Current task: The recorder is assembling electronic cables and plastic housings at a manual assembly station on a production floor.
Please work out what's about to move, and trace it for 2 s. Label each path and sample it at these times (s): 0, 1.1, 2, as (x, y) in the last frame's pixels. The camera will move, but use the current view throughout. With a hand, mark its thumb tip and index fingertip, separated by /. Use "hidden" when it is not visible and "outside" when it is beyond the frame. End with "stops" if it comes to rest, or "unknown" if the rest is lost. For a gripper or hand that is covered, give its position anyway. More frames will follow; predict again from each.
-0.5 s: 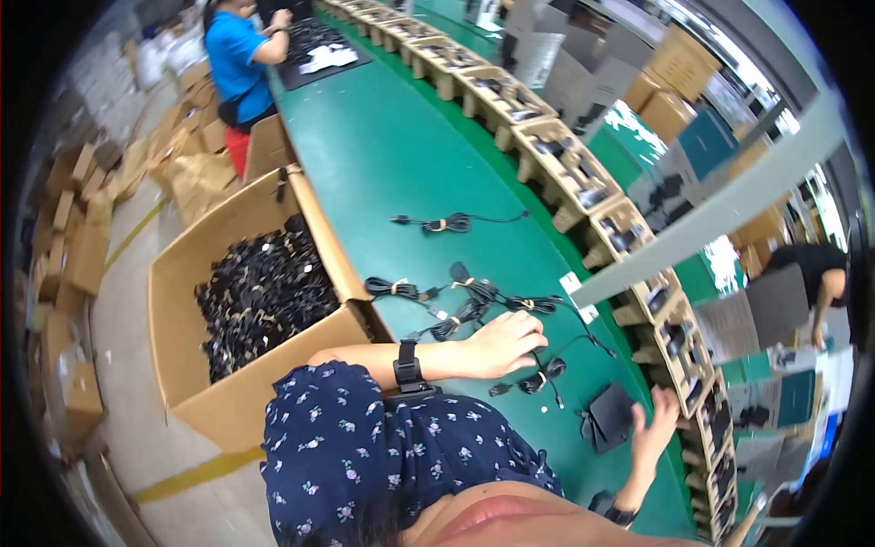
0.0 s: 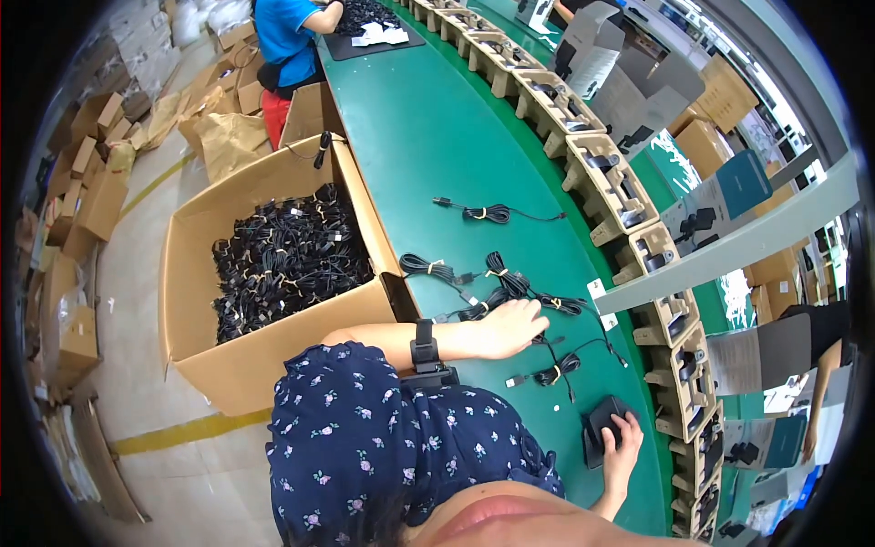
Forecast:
black square textured pad: (608, 420) (718, 417) (713, 422)
coiled black USB cable: (536, 336) (560, 352) (558, 356)
left hand: (529, 342)/(544, 325) (558, 362)/(570, 344) (552, 365)/(570, 348)
right hand: (603, 434)/(621, 416) (714, 429)/(717, 431) (557, 376)/(570, 365)

